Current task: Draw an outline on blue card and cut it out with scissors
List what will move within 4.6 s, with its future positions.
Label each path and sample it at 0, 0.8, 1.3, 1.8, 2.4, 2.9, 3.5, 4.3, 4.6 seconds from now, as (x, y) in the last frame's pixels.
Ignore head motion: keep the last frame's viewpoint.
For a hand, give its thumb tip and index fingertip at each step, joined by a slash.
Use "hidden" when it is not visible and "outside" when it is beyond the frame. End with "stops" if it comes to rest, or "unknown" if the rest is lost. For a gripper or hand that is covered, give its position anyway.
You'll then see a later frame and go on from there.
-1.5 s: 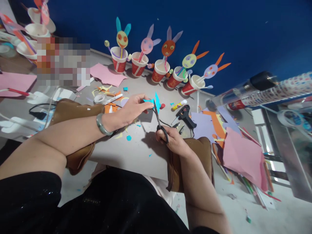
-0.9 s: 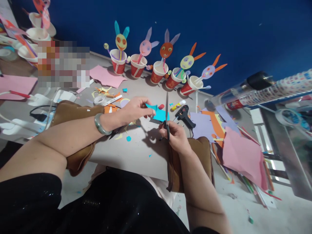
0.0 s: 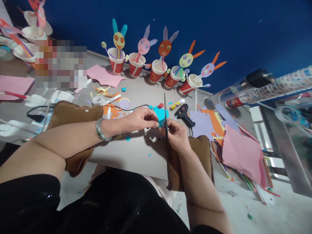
black-handled scissors: (166, 118) (161, 120) (161, 120) stops
small blue card cutout: (160, 122) (159, 107) (158, 107) (158, 107) (157, 107) (157, 107) (157, 106) stops
left hand: (160, 125)/(158, 124) (161, 110)/(154, 112) (162, 110)/(154, 112) (160, 110)/(153, 112) (157, 109)/(152, 110) (158, 107)/(151, 109) (158, 110)/(153, 110) (157, 108)/(151, 108) (156, 107)/(151, 107)
right hand: (157, 127)/(166, 131) (155, 136)/(154, 132) (155, 134)/(155, 133) (156, 132)/(157, 134) (157, 134)/(158, 136) stops

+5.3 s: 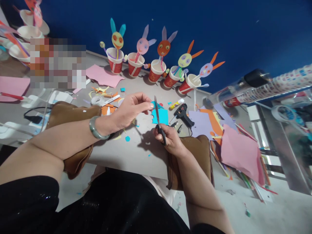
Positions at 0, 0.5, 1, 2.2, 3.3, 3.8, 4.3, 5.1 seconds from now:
black-handled scissors: (158, 119) (158, 119) (157, 118) (201, 113) (166, 120) (167, 119) (170, 117) (170, 117)
small blue card cutout: (153, 105) (153, 104) (152, 103) (118, 51) (156, 124) (158, 123) (159, 123) (159, 125)
left hand: (155, 105)/(150, 105) (154, 104)/(149, 105) (154, 103)/(148, 104) (126, 50)/(117, 56) (155, 127)/(157, 127) (158, 125)/(156, 126) (159, 126)/(156, 127) (158, 127)/(156, 127)
right hand: (155, 135)/(158, 137) (155, 135)/(157, 137) (154, 132)/(158, 137) (198, 123)/(181, 129) (156, 127)/(164, 130) stops

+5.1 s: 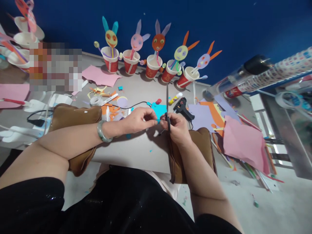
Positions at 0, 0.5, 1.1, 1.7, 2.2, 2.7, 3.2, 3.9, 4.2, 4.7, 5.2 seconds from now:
black-handled scissors: (168, 112) (168, 110) (159, 114) (159, 114) (158, 115) (158, 115) (161, 113) (158, 115) stops
small blue card cutout: (158, 121) (156, 110) (155, 106) (154, 106) stops
left hand: (157, 123)/(155, 123) (160, 111)/(153, 114) (159, 106)/(151, 110) (157, 107)/(150, 111) (156, 106)/(150, 110) (155, 106)/(149, 108) (155, 104)/(149, 107) (156, 104)/(149, 108) (154, 105)/(148, 108) stops
right hand: (156, 122)/(164, 123) (162, 121)/(162, 123) (156, 132)/(155, 130) (154, 131)/(155, 130) (154, 130)/(156, 131) (154, 129)/(157, 132) (158, 126)/(158, 130) (154, 129)/(154, 131) (156, 130)/(156, 132) stops

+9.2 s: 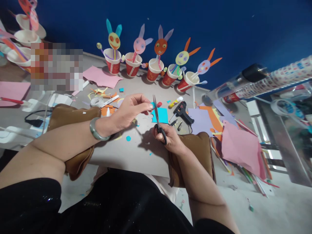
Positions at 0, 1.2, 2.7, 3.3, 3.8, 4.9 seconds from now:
left hand: (154, 105)/(148, 106) (157, 102)/(149, 107) (154, 106)/(148, 106) (153, 110)/(149, 110) (150, 100)/(144, 101) (153, 110)/(149, 111)
right hand: (156, 134)/(157, 137) (155, 135)/(158, 137) (155, 136)/(158, 138) (157, 138)/(158, 138) (164, 139)/(161, 138) (157, 137)/(158, 138)

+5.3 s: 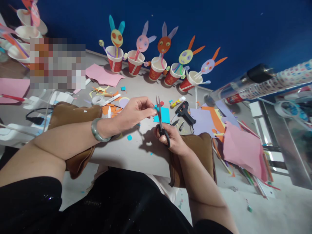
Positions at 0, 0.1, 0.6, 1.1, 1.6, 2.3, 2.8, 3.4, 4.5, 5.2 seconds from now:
left hand: (156, 112)/(152, 112) (156, 111)/(152, 112) (157, 111)/(152, 111) (152, 84)/(150, 94) (159, 110)/(156, 110) (158, 111)/(154, 112) (159, 110)/(154, 112) (160, 108)/(154, 113) (157, 111)/(152, 111) (156, 109)/(150, 110)

